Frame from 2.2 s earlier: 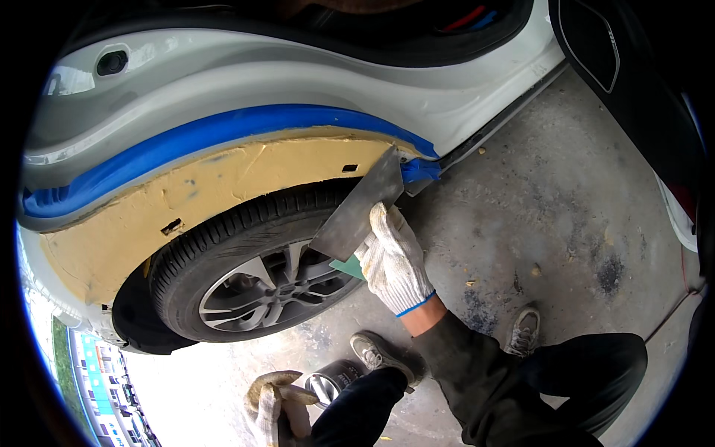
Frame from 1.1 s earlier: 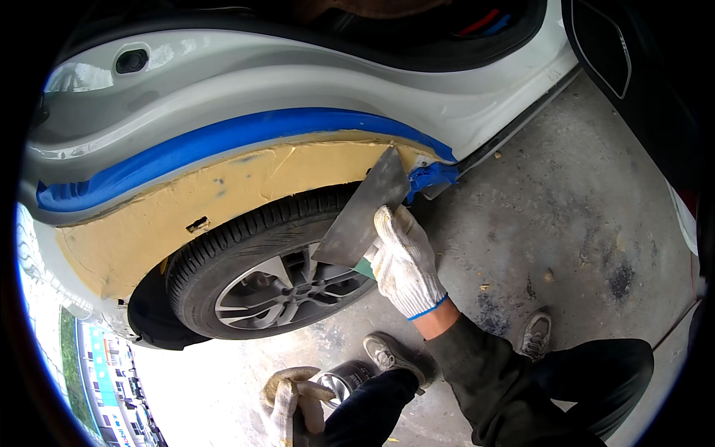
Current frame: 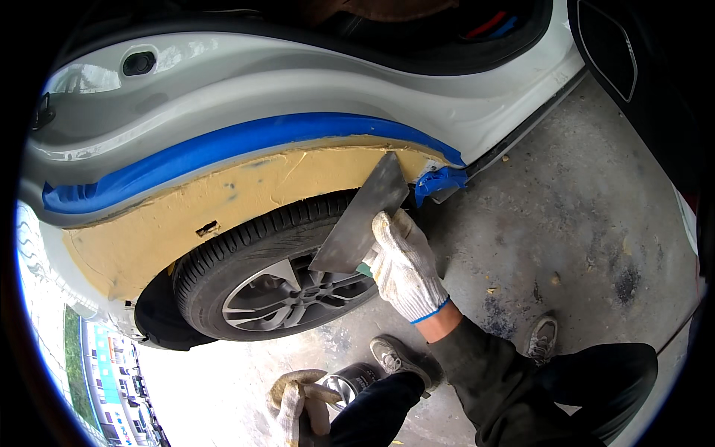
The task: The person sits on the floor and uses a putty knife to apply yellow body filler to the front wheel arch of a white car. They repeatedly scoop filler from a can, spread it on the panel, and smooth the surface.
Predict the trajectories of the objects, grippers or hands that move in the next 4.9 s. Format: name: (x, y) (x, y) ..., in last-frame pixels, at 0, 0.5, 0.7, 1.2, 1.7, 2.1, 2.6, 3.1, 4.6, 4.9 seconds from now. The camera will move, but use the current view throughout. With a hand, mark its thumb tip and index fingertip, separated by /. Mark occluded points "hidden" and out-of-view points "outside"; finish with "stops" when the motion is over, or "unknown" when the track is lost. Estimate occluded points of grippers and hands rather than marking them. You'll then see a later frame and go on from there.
wide steel putty scraper: (361, 217) (359, 217) (358, 217) (353, 218) (342, 219) (349, 215) (351, 216) (356, 214) (337, 221) (335, 220)
right hand: (381, 219)/(369, 206) (377, 218)/(369, 213) (375, 217)/(374, 223) (371, 217)/(368, 219) (359, 221)/(351, 215) (369, 220)/(363, 214) (370, 210)/(369, 215) (373, 214)/(372, 218) (359, 220)/(351, 212) (355, 223)/(351, 220)

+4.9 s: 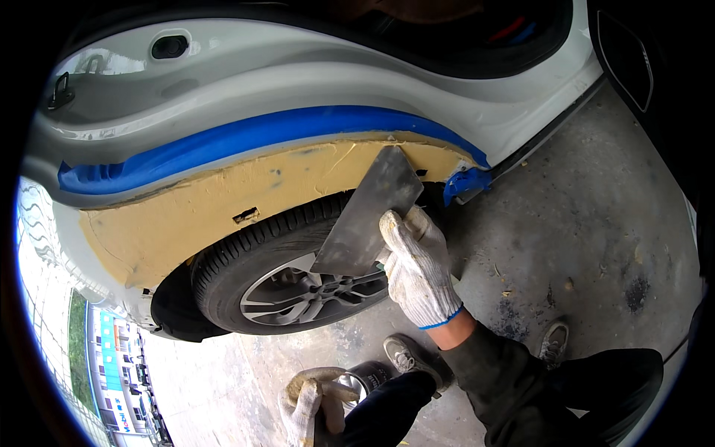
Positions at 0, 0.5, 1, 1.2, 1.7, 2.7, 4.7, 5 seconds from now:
wide steel putty scraper: (368, 216) (362, 218) (356, 217) (355, 217) (370, 271) (386, 358) (482, 227) (480, 229)
wide steel putty scraper: (321, 429) (320, 429) (322, 428) (322, 428) (323, 426) (374, 419) (398, 406) (395, 406)
left hand: (303, 377)/(324, 375) (304, 377)/(326, 376) (312, 377)/(330, 376) (310, 377)/(332, 377) (311, 377)/(333, 376) (370, 363)/(368, 361) (417, 344)/(407, 350) (412, 347)/(404, 351)
right hand: (388, 219)/(383, 216) (380, 222)/(376, 220) (374, 223)/(373, 225) (374, 223)/(372, 226) (385, 279)/(381, 266) (398, 356)/(395, 330) (490, 200)/(474, 200) (488, 201)/(473, 200)

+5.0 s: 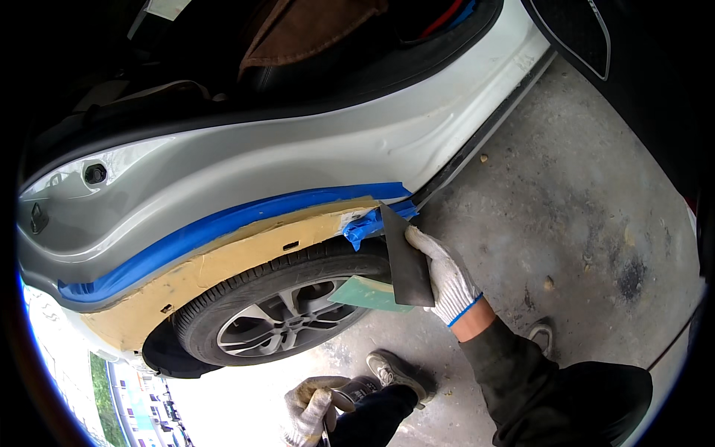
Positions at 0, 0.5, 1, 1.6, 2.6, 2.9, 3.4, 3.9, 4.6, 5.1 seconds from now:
wide steel putty scraper: (407, 261) (413, 261) (401, 217) (394, 216) (409, 284) (398, 268) (394, 268) (390, 271) (377, 275) (384, 341)
wide steel putty scraper: (325, 434) (325, 433) (316, 446) outside (326, 434) (325, 434) (323, 434) (321, 434) stops
left hand: (328, 387)/(342, 384) (329, 386)/(342, 383) (315, 401)/(338, 395) (304, 411)/(328, 402) (327, 397)/(350, 391) (326, 397)/(347, 393) (325, 394)/(345, 388) stops
right hand: (412, 231)/(397, 231) (426, 229)/(412, 231) (412, 232)/(427, 230) (401, 231)/(418, 226) (414, 257)/(402, 263) (404, 236)/(394, 243) (398, 238)/(387, 240) (392, 239)/(381, 240) (380, 243)/(369, 245) (378, 316)/(367, 316)

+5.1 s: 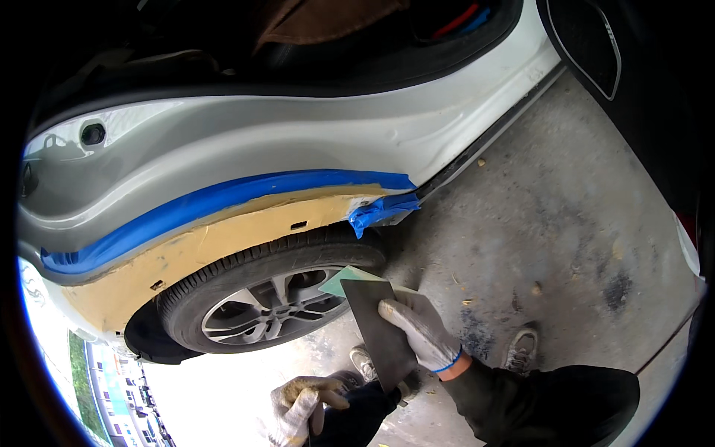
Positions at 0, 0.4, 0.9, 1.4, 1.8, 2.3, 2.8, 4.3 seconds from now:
wide steel putty scraper: (380, 332) (376, 367) (358, 377) (342, 399) (287, 399) (285, 378) (156, 312) (248, 323)
wide steel putty scraper: (309, 431) (323, 444) outside (276, 434) (289, 445) (284, 440) (282, 446) outside
left hand: (313, 388)/(332, 384) (337, 398)/(350, 391) (326, 419)/(340, 409) (249, 392)/(266, 387) (282, 409)/(290, 411) (265, 399)/(281, 397) (254, 401)/(271, 398) (240, 407)/(259, 403)
right hand: (376, 307)/(363, 307) (374, 351)/(366, 352) (357, 373)/(369, 377) (343, 394)/(360, 401) (282, 388)/(287, 388) (278, 361)/(289, 366) (167, 331)/(162, 331) (215, 311)/(233, 285)

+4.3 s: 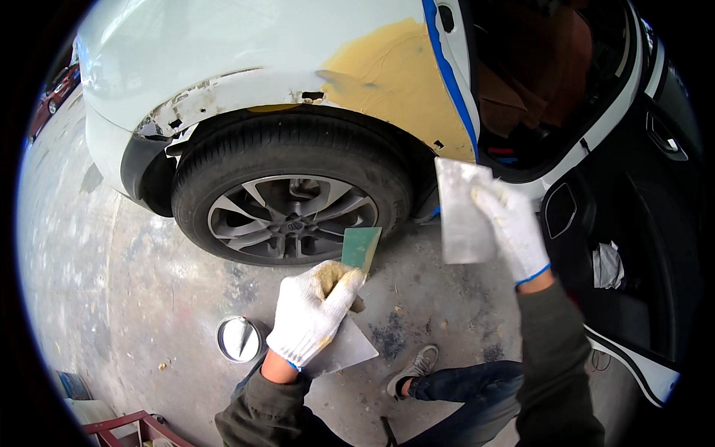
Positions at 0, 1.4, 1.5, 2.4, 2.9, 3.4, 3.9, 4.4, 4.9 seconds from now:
wide steel putty scraper: (465, 211) (362, 279) (384, 310) (391, 390) (328, 443) (308, 428) outside (320, 402) (302, 400)
wide steel putty scraper: (343, 349) (347, 355) (349, 352) (374, 430) (347, 443) outside outside (285, 422) (334, 426)
left hand: (361, 276)/(361, 282) (372, 297)/(369, 300) (374, 297)/(369, 301) (372, 409)/(366, 404) (316, 444)/(317, 430) (299, 445)/(306, 446) (281, 434)/(301, 429) (271, 427)/(269, 414) (311, 424)/(314, 416)
right hand: (476, 194)/(466, 190) (377, 285)/(383, 285) (382, 310)/(388, 308) (412, 380)/(396, 378) (322, 432)/(310, 424) (305, 427)/(295, 432) outside/(288, 439) (317, 380)/(318, 389) (320, 395)/(320, 381)

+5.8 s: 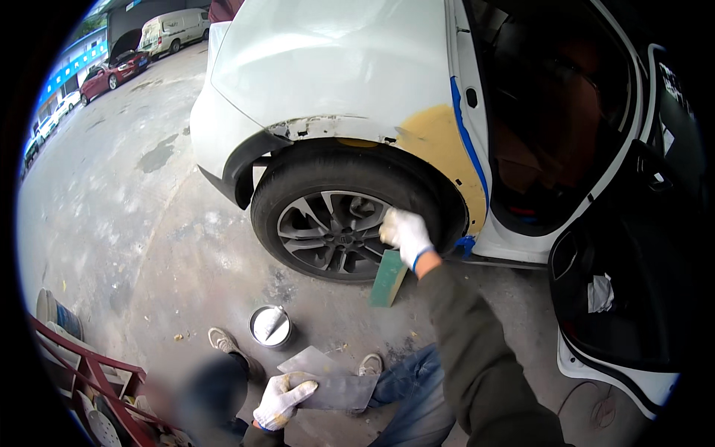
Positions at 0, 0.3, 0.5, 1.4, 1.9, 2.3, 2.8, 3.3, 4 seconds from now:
wide steel putty scraper: (312, 365) (317, 364) (325, 373) (328, 378) (293, 396) (264, 363) (260, 356) stops
wide steel putty scraper: (334, 391) (334, 394) (334, 405) (268, 397) (280, 404) (258, 373) (252, 363) stops
white hardener tube: (271, 323) (271, 323) (271, 323) (271, 323) (271, 323) (276, 325) (328, 315) (314, 304) (314, 304)
left hand: (313, 386)/(318, 384) (317, 391)/(320, 386) (318, 404)/(318, 400) (257, 405)/(261, 397) (269, 397)/(271, 388) (246, 367)/(249, 361) (241, 367)/(245, 360) (243, 364)/(245, 356) (244, 362)/(245, 354)
right hand: (388, 210)/(384, 214) (316, 355)/(309, 358) (330, 349)/(322, 351) (326, 367)/(318, 373) (268, 398)/(268, 405) (276, 320)/(279, 327) (326, 308)/(331, 315) (290, 326)/(294, 317) (297, 323)/(305, 324)

